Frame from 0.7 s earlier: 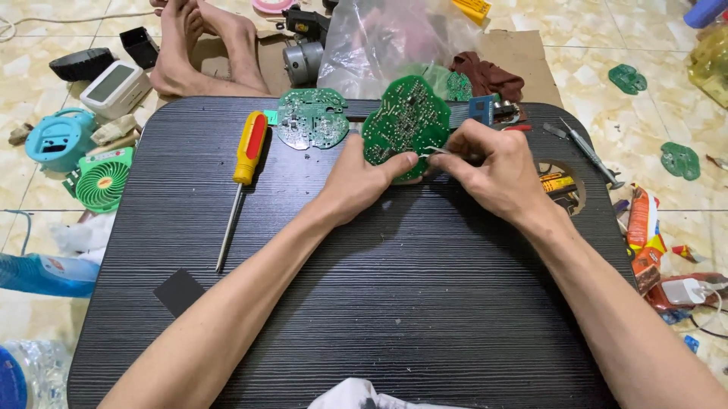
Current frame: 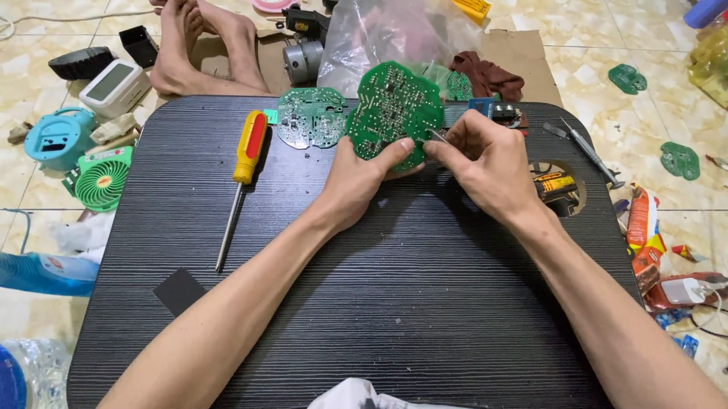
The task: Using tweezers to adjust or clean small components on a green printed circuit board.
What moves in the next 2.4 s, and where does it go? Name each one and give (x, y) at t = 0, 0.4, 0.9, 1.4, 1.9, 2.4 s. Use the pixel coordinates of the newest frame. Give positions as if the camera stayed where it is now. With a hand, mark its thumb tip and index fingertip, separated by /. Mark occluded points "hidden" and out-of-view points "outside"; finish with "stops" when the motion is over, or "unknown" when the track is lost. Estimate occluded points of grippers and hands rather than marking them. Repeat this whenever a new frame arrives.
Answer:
large green circuit board: (395, 115) (398, 117) (379, 106) (369, 108) (379, 109) (387, 111)
small metal tweezers: (439, 137) (439, 138) (428, 127) (420, 134) stops
left hand: (415, 140)/(411, 126) (417, 142)/(414, 133) (401, 131)/(396, 118) (394, 121)/(388, 115) (404, 131)/(394, 118) (409, 136)/(401, 123)
right hand: (426, 147)/(444, 153) (429, 147)/(446, 151) (413, 135)/(426, 149) (423, 137)/(421, 142) (421, 138)/(426, 143) (422, 137)/(434, 147)

